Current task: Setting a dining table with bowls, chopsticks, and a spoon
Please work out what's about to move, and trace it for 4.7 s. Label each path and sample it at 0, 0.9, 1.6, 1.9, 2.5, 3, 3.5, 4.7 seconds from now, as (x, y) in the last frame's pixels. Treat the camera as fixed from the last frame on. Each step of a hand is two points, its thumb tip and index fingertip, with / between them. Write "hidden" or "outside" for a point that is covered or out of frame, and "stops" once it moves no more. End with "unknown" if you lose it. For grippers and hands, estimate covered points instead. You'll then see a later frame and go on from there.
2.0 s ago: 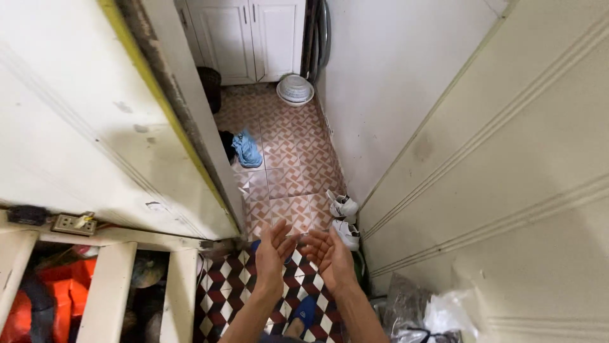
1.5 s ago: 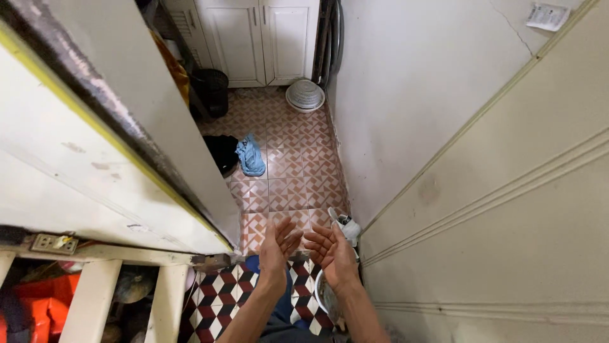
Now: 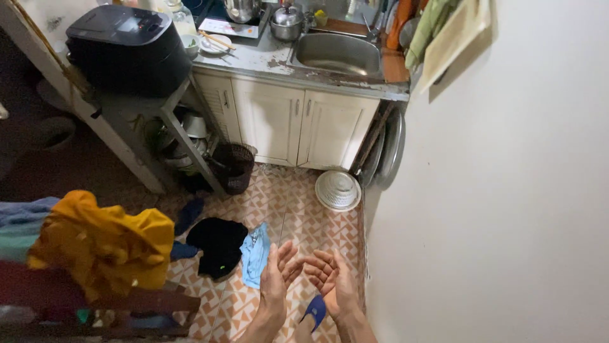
left hand: (273, 249)/(290, 244) (297, 148)/(308, 152) (252, 89)/(266, 94) (248, 85)/(261, 90) (250, 59)/(262, 65) (254, 45)/(263, 51) (245, 34)/(254, 42) (247, 20)/(253, 29)
right hand: (336, 251)/(316, 254) (340, 151)/(325, 158) (290, 89)/(279, 98) (286, 86)/(275, 94) (284, 65)/(274, 72) (285, 49)/(277, 57) (273, 40)/(266, 49) (269, 33)/(264, 42)

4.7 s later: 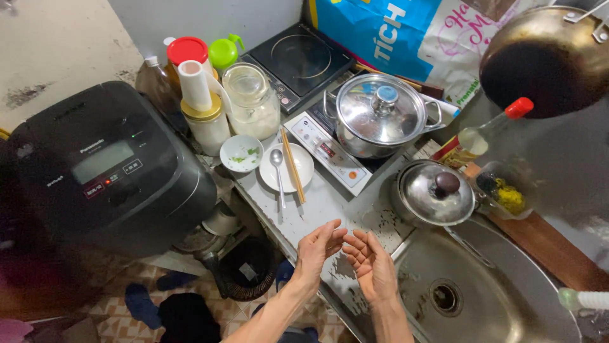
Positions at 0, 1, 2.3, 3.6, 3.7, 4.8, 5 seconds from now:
left hand: (330, 224)/(341, 222) (336, 251)/(346, 247) unknown
right hand: (370, 233)/(354, 233) (367, 267)/(364, 265) unknown

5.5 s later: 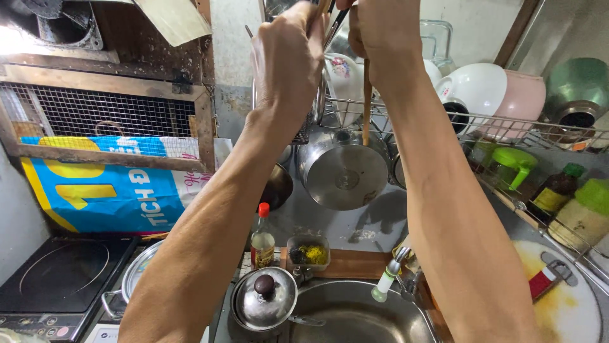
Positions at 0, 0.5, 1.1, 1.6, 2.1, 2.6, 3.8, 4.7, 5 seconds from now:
pair of wooden chopsticks: (367, 71) (435, 51) (431, 231) (420, 317) outside outside hidden hidden hidden
pair of wooden chopsticks: (322, 11) (367, 109) (416, 214) (411, 294) outside outside hidden hidden hidden
left hand: (323, 16)/(321, 12) outside/(411, 19) (359, 262)/(369, 264) (374, 328)/outside outside outside unknown
right hand: outside/(350, 12) outside/(446, 0) (433, 201)/(410, 206) (400, 303)/(384, 304) outside outside unknown

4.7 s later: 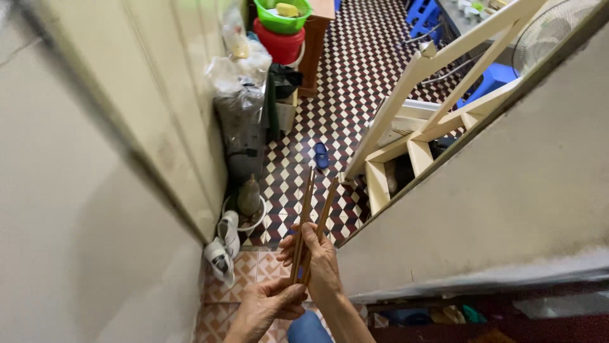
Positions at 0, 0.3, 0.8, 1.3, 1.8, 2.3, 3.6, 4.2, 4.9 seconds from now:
pair of wooden chopsticks: (320, 227) (337, 146) (368, 91) (357, 46) (367, 18) (391, 1) outside outside outside
pair of wooden chopsticks: (304, 225) (320, 150) (354, 91) (347, 34) (338, 2) outside outside outside outside
left hand: (303, 287)/(307, 284) (321, 195)/(325, 196) (354, 123)/(356, 131) (352, 41)/(357, 48) (341, 4)/(346, 12) outside/(360, 6) outside outside outside
right hand: (307, 225)/(293, 229) (322, 149)/(315, 155) (355, 103)/(350, 106) (350, 54)/(345, 59) (358, 21)/(352, 25) outside/(382, 7) outside outside outside

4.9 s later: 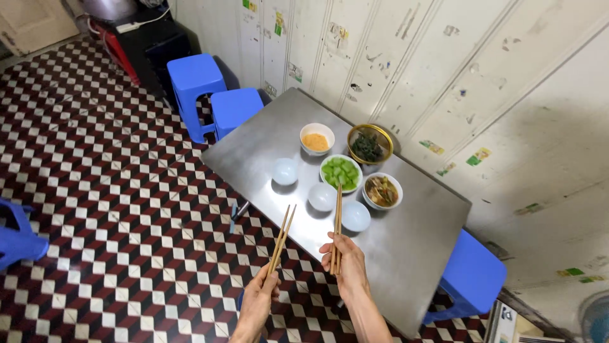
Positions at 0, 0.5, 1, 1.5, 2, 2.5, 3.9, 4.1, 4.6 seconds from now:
pair of wooden chopsticks: (337, 230) (325, 162) (322, 167) (352, 178) (360, 205) (359, 204) (357, 212) stops
pair of wooden chopsticks: (281, 243) (261, 174) (284, 153) (296, 161) (296, 169) (299, 167) (297, 156) stops
left hand: (273, 271)/(277, 261) (254, 193)/(268, 205) (275, 168)/(280, 175) (279, 174)/(284, 163) (282, 174)/(284, 162) (285, 171)/(283, 168) (289, 135)/(298, 148) (284, 117)/(305, 134) (325, 122)/(332, 137)
right hand: (336, 236)/(328, 234) (322, 166)/(319, 167) (320, 172)/(317, 174) (355, 187)/(346, 193) (358, 219)/(362, 219) (356, 216)/(364, 216) (343, 185)/(335, 195) (327, 157)/(325, 160) (358, 159)/(353, 168)

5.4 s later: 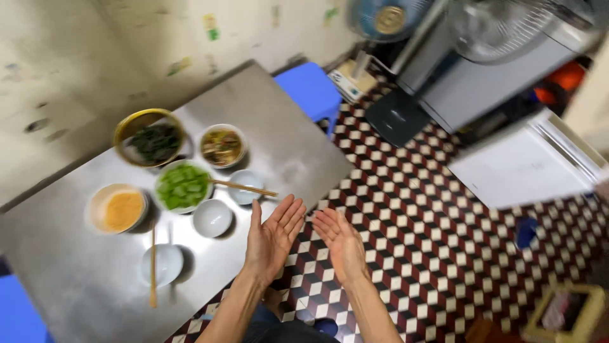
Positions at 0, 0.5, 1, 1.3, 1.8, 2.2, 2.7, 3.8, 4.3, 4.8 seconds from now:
left hand: (256, 202)/(294, 197) (424, 274)/(419, 272) (536, 295)/(532, 307) outside/(601, 315) outside outside outside outside outside outside
right hand: (338, 214)/(324, 209) (463, 296)/(448, 309) outside outside outside outside outside outside outside outside

